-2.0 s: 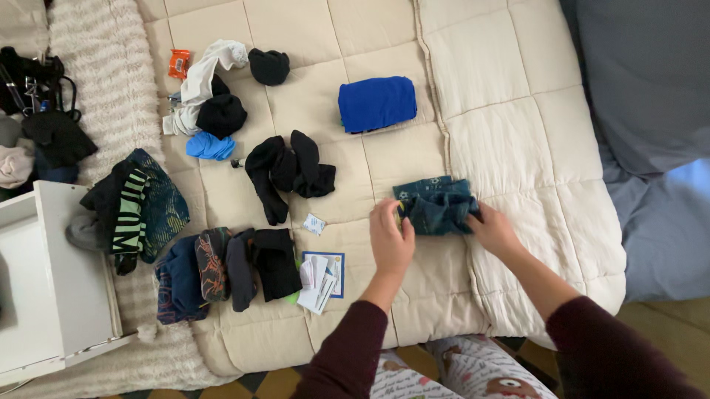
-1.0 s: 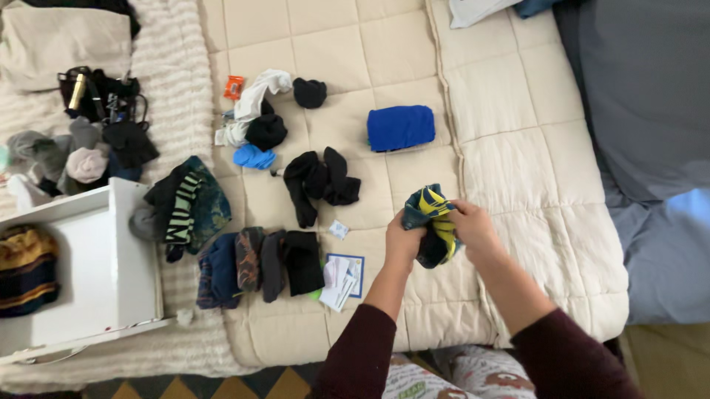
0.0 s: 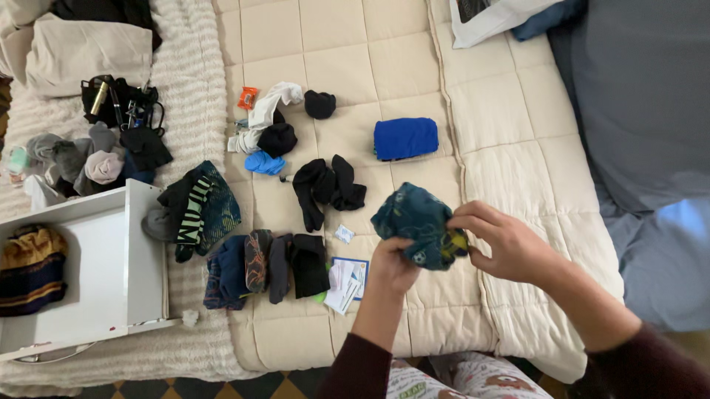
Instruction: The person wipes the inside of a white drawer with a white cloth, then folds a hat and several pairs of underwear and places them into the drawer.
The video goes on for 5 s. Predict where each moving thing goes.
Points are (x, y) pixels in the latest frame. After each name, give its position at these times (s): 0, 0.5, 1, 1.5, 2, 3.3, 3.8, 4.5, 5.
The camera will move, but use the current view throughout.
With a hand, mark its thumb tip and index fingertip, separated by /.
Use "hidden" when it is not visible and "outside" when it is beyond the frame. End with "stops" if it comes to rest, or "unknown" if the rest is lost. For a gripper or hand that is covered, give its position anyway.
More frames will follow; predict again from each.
teal soccer-print underwear: (419, 226) (433, 194) (453, 188) (414, 193) (419, 157) (404, 145) (414, 141) stops
stack of folded navy and orange-patterned underwear: (238, 268) (238, 268) (238, 268) (238, 268) (238, 268) (238, 268) (238, 268) (247, 274) (314, 189)
folded dark gray underwear: (280, 267) (280, 267) (280, 267) (280, 267) (280, 267) (280, 267) (280, 267) (285, 270) (351, 161)
left hand: (406, 240)/(416, 214) (426, 216)/(419, 185) (405, 201)/(416, 171) (391, 163)/(381, 159) (384, 115)/(375, 115) (370, 223)/(363, 207) (263, 270)/(247, 261) (219, 273)/(209, 279) (302, 217)/(285, 206)
right hand: (472, 244)/(451, 223) (457, 197)/(458, 195) (513, 171)/(504, 173) (441, 193)/(444, 162) (435, 138)/(439, 130) (390, 162)/(384, 123) (309, 226)/(308, 215) (262, 260)/(279, 248) (337, 212)/(351, 157)

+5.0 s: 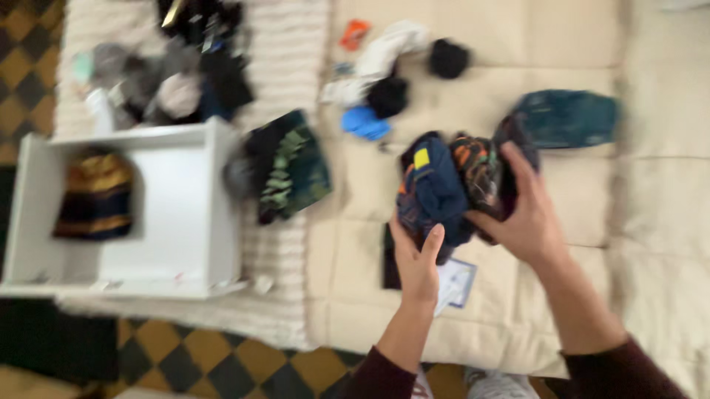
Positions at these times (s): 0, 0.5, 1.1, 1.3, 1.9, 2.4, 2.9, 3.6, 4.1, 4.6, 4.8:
stack of folded navy and orange-patterned underwear: (453, 186) outside (677, 105) (663, 109) stops
folded dark gray underwear: (517, 161) outside outside outside (666, 170) (641, 163) stops
black boxers with green waistband: (277, 166) (277, 166) (277, 166) (277, 166) (277, 166) (277, 166) (277, 164) (283, 174) (448, 253) (668, 253) outside
left hand: (440, 225)/(411, 201) (643, 144)/(663, 121) (595, 157)/(600, 149) (593, 184)/(602, 182) (572, 226)/(575, 220) (407, 224)/(404, 219) (278, 206)/(264, 190) (287, 185)/(278, 175) (418, 214)/(409, 191) (498, 218)/(509, 211) (521, 225)/(539, 215)
right hand: (472, 218)/(513, 153) outside outside outside (669, 187)/(663, 175) (631, 210)/(632, 213) (369, 202)/(364, 199) (340, 194)/(344, 173) (475, 222)/(469, 215) outside outside

